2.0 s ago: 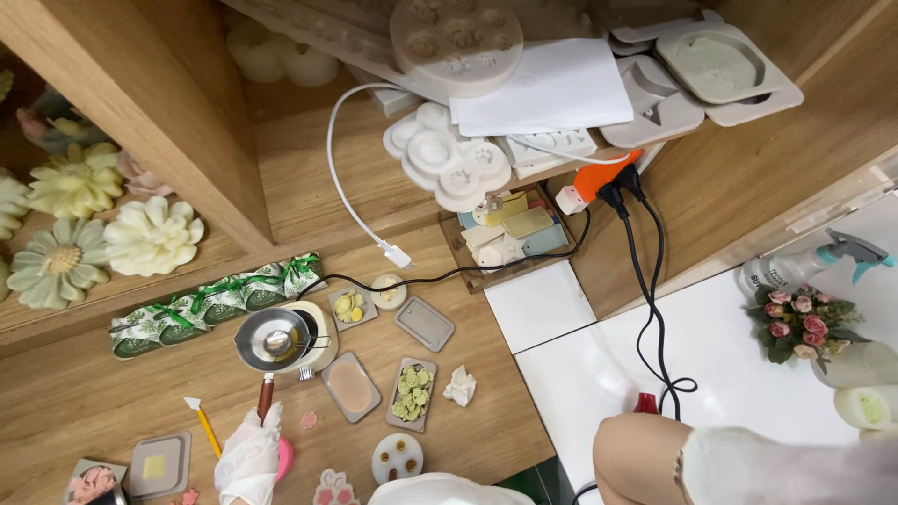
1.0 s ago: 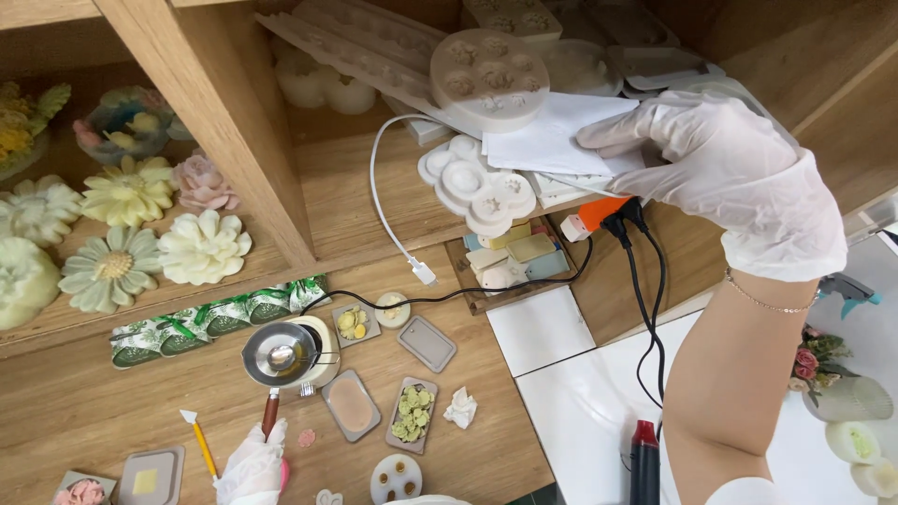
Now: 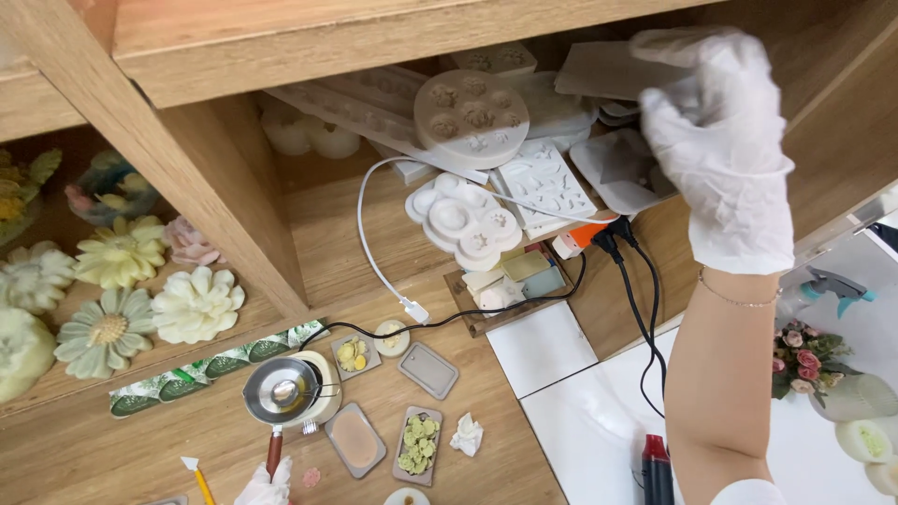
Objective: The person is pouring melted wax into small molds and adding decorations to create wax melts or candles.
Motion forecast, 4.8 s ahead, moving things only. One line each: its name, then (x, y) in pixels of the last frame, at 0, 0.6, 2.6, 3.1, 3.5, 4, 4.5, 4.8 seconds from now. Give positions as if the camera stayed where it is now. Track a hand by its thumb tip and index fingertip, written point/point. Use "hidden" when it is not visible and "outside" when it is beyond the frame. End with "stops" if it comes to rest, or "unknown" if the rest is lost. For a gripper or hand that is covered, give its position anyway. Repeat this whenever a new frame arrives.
small steel pot with wooden handle: (281, 390) (292, 387) (292, 409) (303, 392) (324, 370) stops
square four-cavity flower mold: (494, 59) hidden hidden (556, 431) outside (370, 494) stops
white sheet of paper: (624, 73) (672, 76) hidden hidden hidden hidden hidden hidden
round translucent silicone mold: (471, 118) (501, 87) hidden hidden hidden hidden hidden hidden
left hand: (257, 449)/(273, 447) (297, 460)/(282, 460) (297, 482)/(287, 493) (298, 467)/(288, 481) (311, 445)/(298, 455) (319, 446)/(307, 455) stops
right hand: (645, 110)/(646, 49) (511, 142)/(539, 27) unknown

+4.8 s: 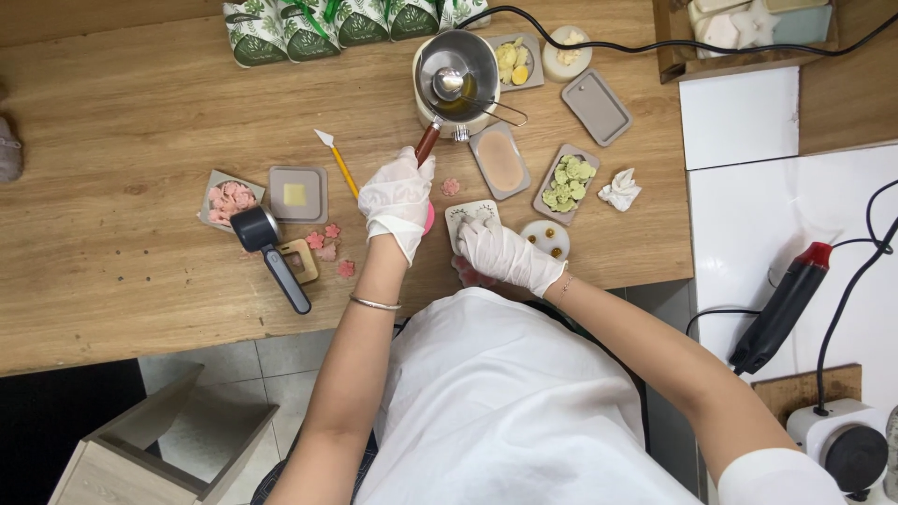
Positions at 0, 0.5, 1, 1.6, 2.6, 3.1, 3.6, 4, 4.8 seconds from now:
metal measuring spoon: (453, 86) (453, 86) (453, 86) (453, 86) (471, 71) (467, 87) (464, 91) (471, 75) (470, 89)
square four-cavity flower mold: (473, 224) (462, 225) (458, 204) stops
left hand: (431, 158)/(412, 163) (431, 157)/(413, 162) (430, 156)/(413, 162) (430, 158)/(414, 162) (437, 162)/(425, 170) (443, 162)/(423, 172) stops
right hand: (470, 252)/(472, 241) (457, 254)/(449, 235) (459, 238)/(456, 223) (474, 210)/(481, 191) (484, 67)/(494, 75) (478, 42)/(484, 64) (476, 53)/(485, 71) (494, 62)/(508, 77) (497, 84)/(503, 86)

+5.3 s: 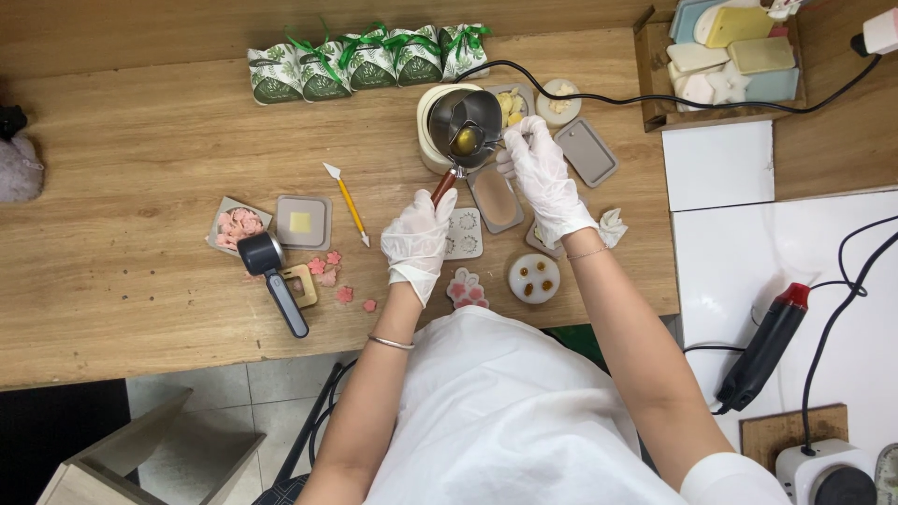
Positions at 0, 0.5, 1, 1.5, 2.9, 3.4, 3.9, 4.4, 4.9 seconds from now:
metal measuring spoon: (469, 140) (474, 117) (473, 119) (478, 132) (478, 132) (486, 131) (478, 138) (471, 142) (482, 129)
right hand: (511, 133)/(510, 138) (496, 157)/(494, 142) (509, 162)/(497, 139) (507, 171)/(497, 147) (509, 171)/(499, 146) (523, 121)/(523, 122) (511, 112)/(514, 116) (518, 117)/(517, 123) (510, 133)/(509, 122)

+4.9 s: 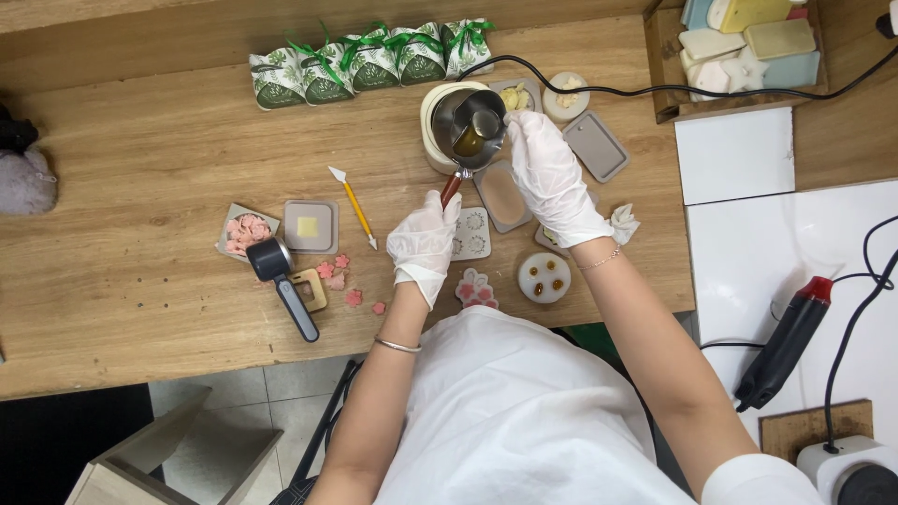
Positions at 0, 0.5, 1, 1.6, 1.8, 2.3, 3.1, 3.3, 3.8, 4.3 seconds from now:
right hand: (513, 128)/(512, 118) (518, 115)/(518, 120) (521, 112)/(520, 117) (513, 130)/(512, 121) (526, 123)/(520, 119) (526, 120)/(517, 126) (523, 117)/(516, 127) stops

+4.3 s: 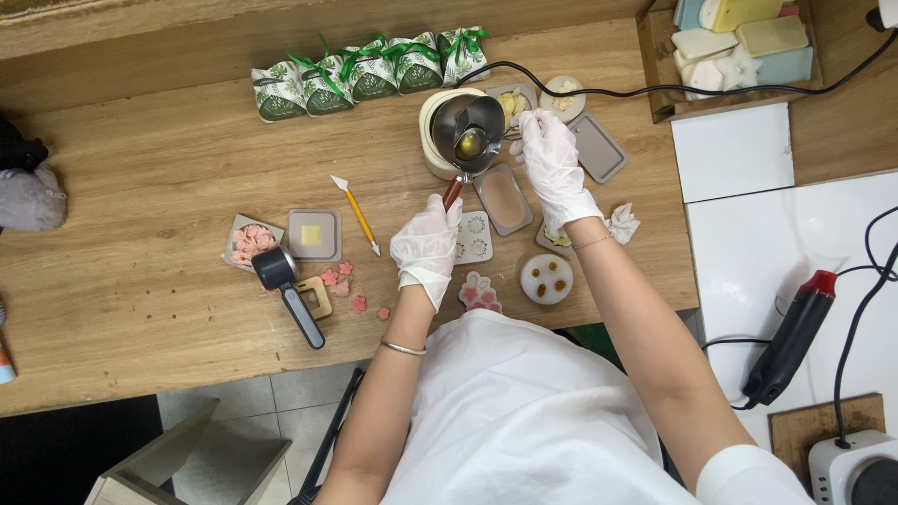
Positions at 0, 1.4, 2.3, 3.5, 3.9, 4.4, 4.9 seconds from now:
small steel pot with wooden handle: (467, 132) (468, 131) (466, 169) (459, 155) (467, 123) stops
metal measuring spoon: (473, 143) (479, 132) (474, 187) (469, 162) (478, 125) (488, 118) (485, 119)
left hand: (458, 202)/(440, 210) (456, 202)/(436, 212) (448, 255)/(431, 253) (431, 233)/(413, 238) (438, 188)/(423, 194) (440, 185)/(422, 190) (443, 182)/(426, 189)
right hand: (524, 115)/(514, 125) (529, 116)/(518, 121) (552, 231)/(530, 201) (524, 210)/(515, 179) (519, 148)/(514, 124) (524, 137)/(515, 118) (519, 139)/(510, 120)

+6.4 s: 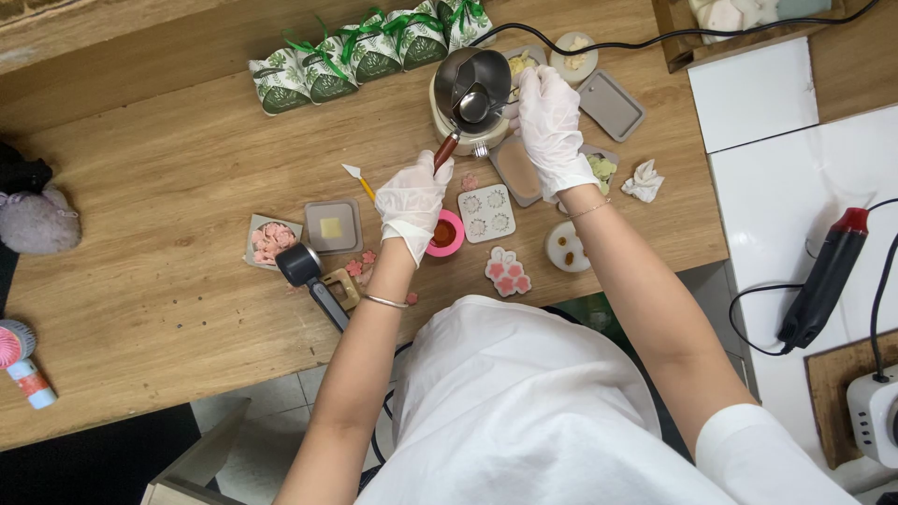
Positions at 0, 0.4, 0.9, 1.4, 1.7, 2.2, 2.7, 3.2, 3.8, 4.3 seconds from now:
metal measuring spoon: (477, 105) (478, 104) (476, 105) (473, 103) (473, 105) (496, 128) (506, 190) stops
right hand: (528, 71)/(514, 85) (529, 69)/(516, 84) (531, 71)/(518, 85) (535, 73)/(521, 85) (539, 74)/(525, 87) (574, 98)/(552, 109) (567, 169)/(551, 179) (545, 181)/(537, 187) (527, 201)/(526, 193) (532, 213)/(528, 197)

